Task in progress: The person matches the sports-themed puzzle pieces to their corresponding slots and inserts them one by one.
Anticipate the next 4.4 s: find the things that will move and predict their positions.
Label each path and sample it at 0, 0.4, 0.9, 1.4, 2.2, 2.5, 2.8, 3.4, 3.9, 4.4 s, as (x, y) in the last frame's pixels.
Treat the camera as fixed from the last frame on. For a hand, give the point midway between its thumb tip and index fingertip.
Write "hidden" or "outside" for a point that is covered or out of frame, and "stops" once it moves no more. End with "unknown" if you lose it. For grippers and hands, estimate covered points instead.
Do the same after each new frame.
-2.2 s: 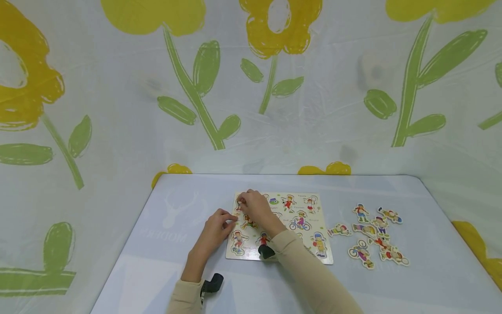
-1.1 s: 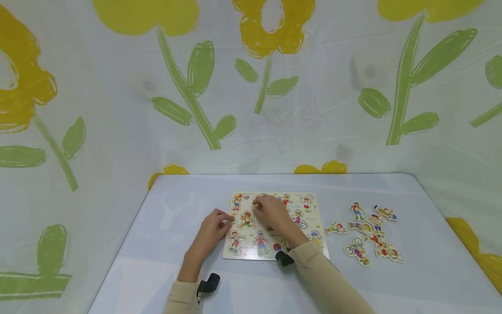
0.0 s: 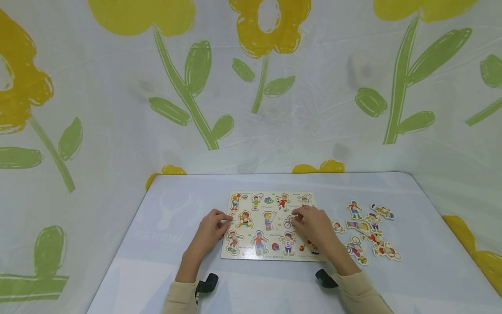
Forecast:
green-shirted child puzzle piece: (337, 227) (337, 227) (337, 227) (337, 227) (331, 229) (330, 229) (330, 229) (330, 229) (323, 224) (308, 219)
right hand: (290, 220) (306, 221) (322, 223) (328, 226) (330, 228) (330, 228) (330, 228) (331, 227) (324, 222) (307, 218)

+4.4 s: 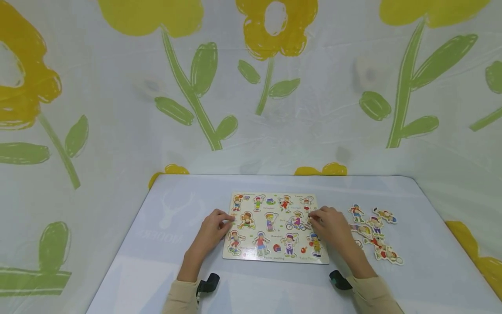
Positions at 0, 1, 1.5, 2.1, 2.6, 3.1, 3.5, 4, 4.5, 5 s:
green-shirted child puzzle piece: (311, 221) (278, 212) (264, 210) (259, 205) stops
right hand: (309, 220) (274, 211) (260, 208) (255, 204) (254, 204) (254, 205) (258, 205) (269, 209) (289, 209) (310, 208)

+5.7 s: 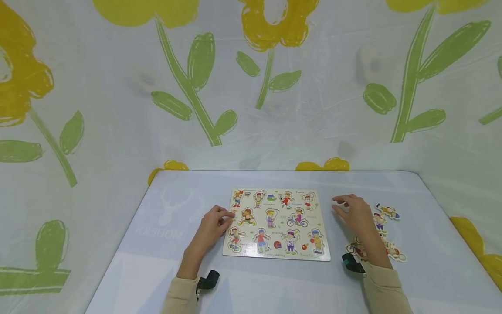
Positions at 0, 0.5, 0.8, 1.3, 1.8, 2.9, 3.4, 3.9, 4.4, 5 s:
skater puzzle piece: (358, 209) (358, 209) (358, 209) (358, 209) (357, 209) (355, 209) (343, 209) (323, 211) (298, 219) (272, 234)
right hand: (333, 203) (342, 204) (347, 204) (355, 206) (357, 208) (354, 207) (341, 207) (321, 211) (295, 221) (268, 235)

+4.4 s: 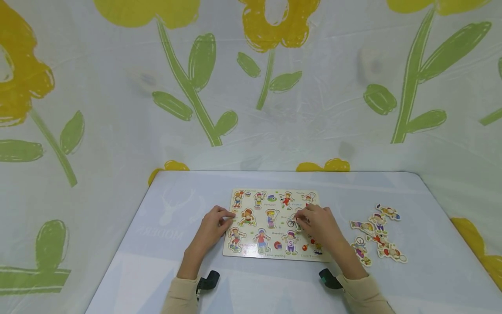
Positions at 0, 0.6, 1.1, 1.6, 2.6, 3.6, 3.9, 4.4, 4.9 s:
skater puzzle piece: (299, 220) (272, 234) (263, 241) stops
right hand: (295, 221) (269, 236) (259, 242) (256, 243) (257, 243) (291, 231) (311, 228) (343, 223) (360, 224)

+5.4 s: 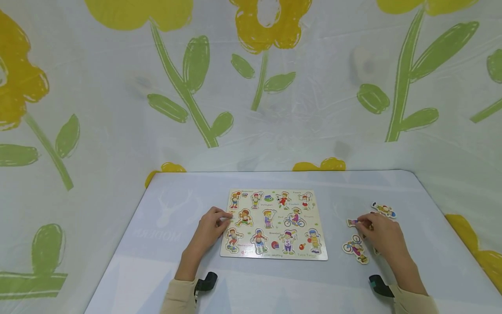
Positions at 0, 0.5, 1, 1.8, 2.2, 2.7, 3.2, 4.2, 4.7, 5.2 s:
golfer puzzle piece: (357, 223) (357, 223) (356, 223) (334, 220) (318, 219) (297, 219) (278, 219) (268, 219) stops
right hand: (358, 225) (358, 225) (358, 225) (335, 220) (317, 219) (294, 220) (275, 219) (265, 219) stops

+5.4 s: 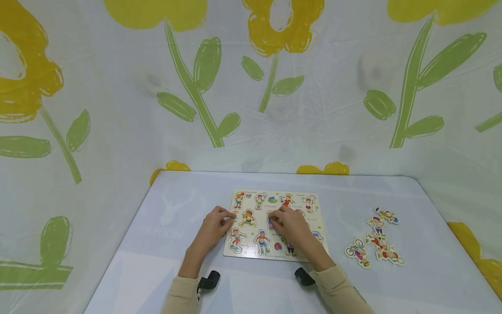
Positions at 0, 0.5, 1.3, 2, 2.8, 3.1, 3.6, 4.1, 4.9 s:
right hand: (268, 221) (270, 222) (292, 230) (321, 239) (347, 250) (353, 252) stops

